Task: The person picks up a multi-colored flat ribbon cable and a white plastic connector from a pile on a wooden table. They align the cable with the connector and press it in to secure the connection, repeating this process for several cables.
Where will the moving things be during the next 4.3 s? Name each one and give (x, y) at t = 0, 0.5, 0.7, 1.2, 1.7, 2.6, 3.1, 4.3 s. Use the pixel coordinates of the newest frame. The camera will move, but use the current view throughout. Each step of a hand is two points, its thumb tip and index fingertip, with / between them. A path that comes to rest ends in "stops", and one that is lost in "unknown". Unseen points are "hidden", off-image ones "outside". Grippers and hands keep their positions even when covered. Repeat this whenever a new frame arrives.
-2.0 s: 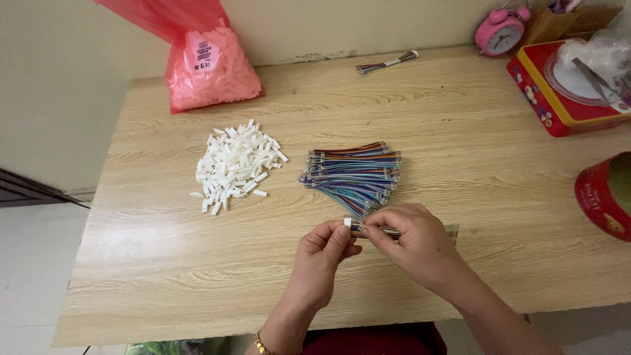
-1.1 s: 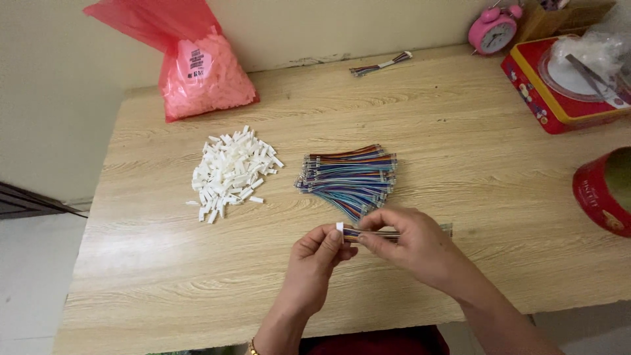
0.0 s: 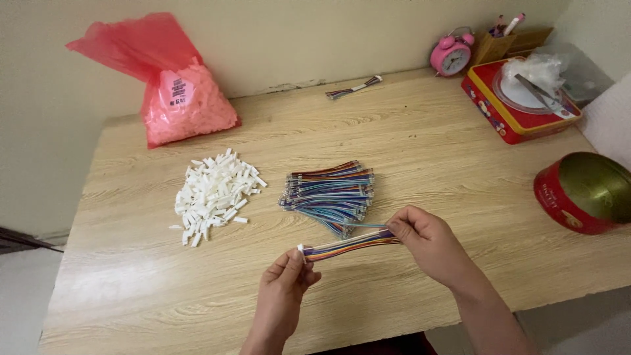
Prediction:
multi-colored ribbon cable with white connector: (350, 245) (360, 255) (365, 263) (356, 261) (377, 280) (374, 283) (367, 278) (364, 281)
left hand: (293, 252)/(307, 255) (349, 243)/(342, 219) (359, 253)/(361, 255) (317, 254)/(315, 254) (342, 245)/(338, 242) (332, 233)/(340, 234) (336, 233)/(342, 236) (321, 226)/(339, 232)
right hand: (390, 223)/(389, 230) (369, 245)/(374, 248) (373, 251)/(377, 255) (406, 247)/(409, 259) (360, 245)/(360, 227) (366, 244)/(369, 246) (354, 240)/(356, 243) (352, 239)/(355, 244)

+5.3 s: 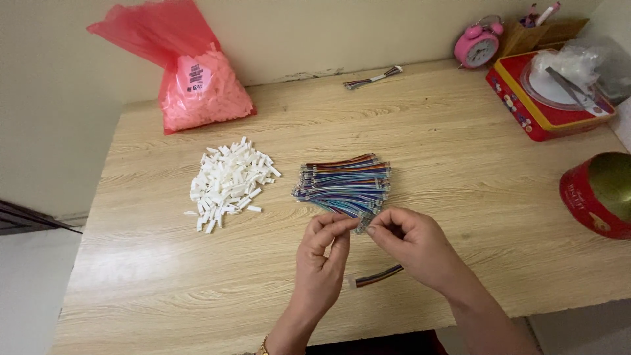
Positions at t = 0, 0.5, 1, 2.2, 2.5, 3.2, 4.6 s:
multi-colored ribbon cable with white connector: (383, 275) (385, 262) (360, 253) (363, 253) (364, 258) (362, 263) (498, 175)
left hand: (347, 233)/(357, 223) (347, 262)/(351, 257) (337, 241)/(349, 241) (345, 246)/(354, 249) (349, 250)/(356, 253) (348, 255)/(354, 257) (342, 258)/(347, 249)
right hand: (373, 231)/(374, 236) (378, 222)/(377, 224) (361, 245)/(368, 248) (365, 245)/(371, 247) (363, 249)/(370, 249) (357, 256)/(364, 254) (388, 165)/(394, 159)

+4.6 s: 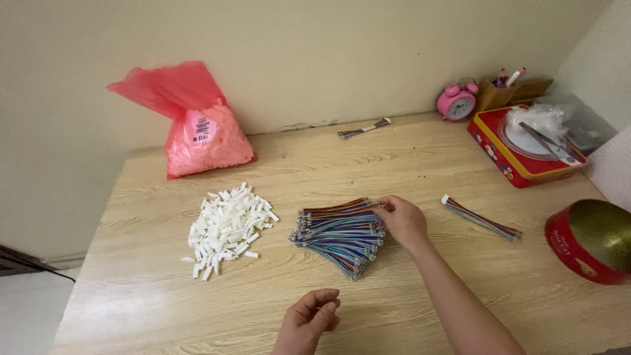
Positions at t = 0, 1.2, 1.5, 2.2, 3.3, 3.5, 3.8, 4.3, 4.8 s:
multi-colored ribbon cable: (343, 207) (321, 258) (318, 258) (334, 270) (327, 269) (330, 275) (334, 272) (342, 274) (343, 283)
left hand: (332, 306)/(336, 295) (350, 280)/(357, 278) (348, 277)/(359, 285) (302, 266)/(313, 265) (309, 263)/(316, 267) (321, 272)/(327, 271) (327, 277)/(332, 279) (334, 280)/(339, 268) (330, 280)/(337, 275)
right hand: (374, 210)/(380, 204) (365, 276)/(361, 279) (367, 284)/(365, 286) (387, 291)/(387, 291) (352, 294)/(344, 280) (341, 281)/(334, 266) (338, 283)/(329, 271) (346, 287)/(337, 288) (346, 290)/(344, 296)

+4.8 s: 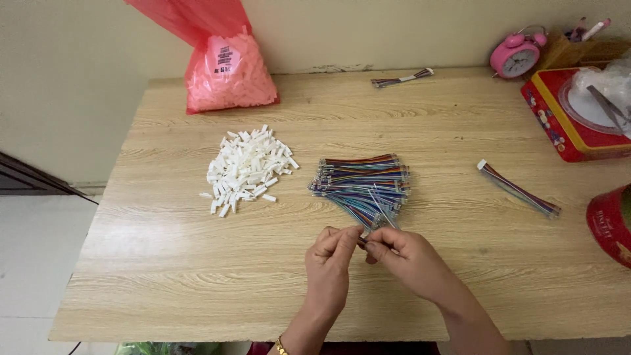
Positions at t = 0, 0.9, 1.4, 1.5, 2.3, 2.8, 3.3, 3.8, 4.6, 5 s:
multi-colored ribbon cable: (369, 239) (359, 238) (372, 241) (378, 237) (376, 243) (372, 251) (370, 259) (372, 263) (392, 266) (379, 261)
white plastic connector: (269, 197) (269, 197) (269, 197) (269, 197) (317, 222) (345, 240) (353, 248) stops
left hand: (356, 234)/(364, 230) (350, 233)/(362, 232) (358, 241)/(362, 230) (324, 233)/(330, 225) (312, 229)/(314, 228) (343, 246)/(348, 236) (345, 250)/(351, 234) stops
right hand: (370, 246)/(367, 251) (362, 241)/(353, 240) (378, 246)/(370, 249) (383, 241)/(377, 244) (380, 249)/(377, 256) (377, 258)/(375, 267) (374, 261)/(372, 271) (374, 266)/(377, 274) (373, 267)/(376, 266) (375, 263)/(379, 270)

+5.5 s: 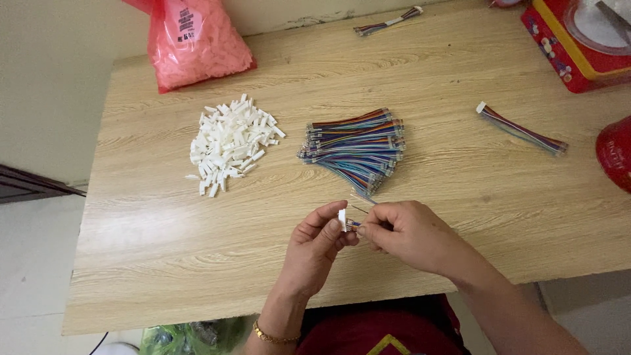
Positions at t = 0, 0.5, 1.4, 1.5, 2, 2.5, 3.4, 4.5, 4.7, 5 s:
multi-colored ribbon cable: (369, 226) (359, 225) (358, 216) (357, 215) (358, 215) (360, 215) (366, 215) (381, 224) stops
left hand: (335, 222)/(344, 205) (337, 222)/(343, 205) (351, 222)/(354, 221) (351, 221)/(354, 222) (349, 219)/(353, 222) (350, 217)/(357, 220) (340, 218)/(348, 209) (343, 218)/(353, 203) stops
right hand: (362, 230)/(372, 241) (363, 224)/(364, 235) (362, 223)/(360, 230) (361, 224)/(361, 231) (363, 223)/(365, 229) (363, 224)/(361, 231) (368, 220)/(365, 226) (369, 230)/(373, 233) stops

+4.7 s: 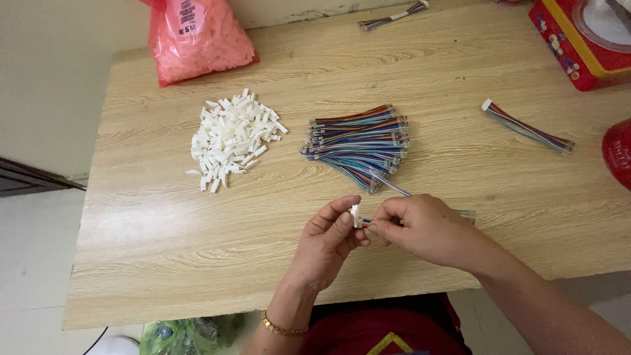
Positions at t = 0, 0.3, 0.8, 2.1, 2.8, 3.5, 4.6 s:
multi-colored ribbon cable: (386, 221) (388, 221) (390, 221) (401, 221) stops

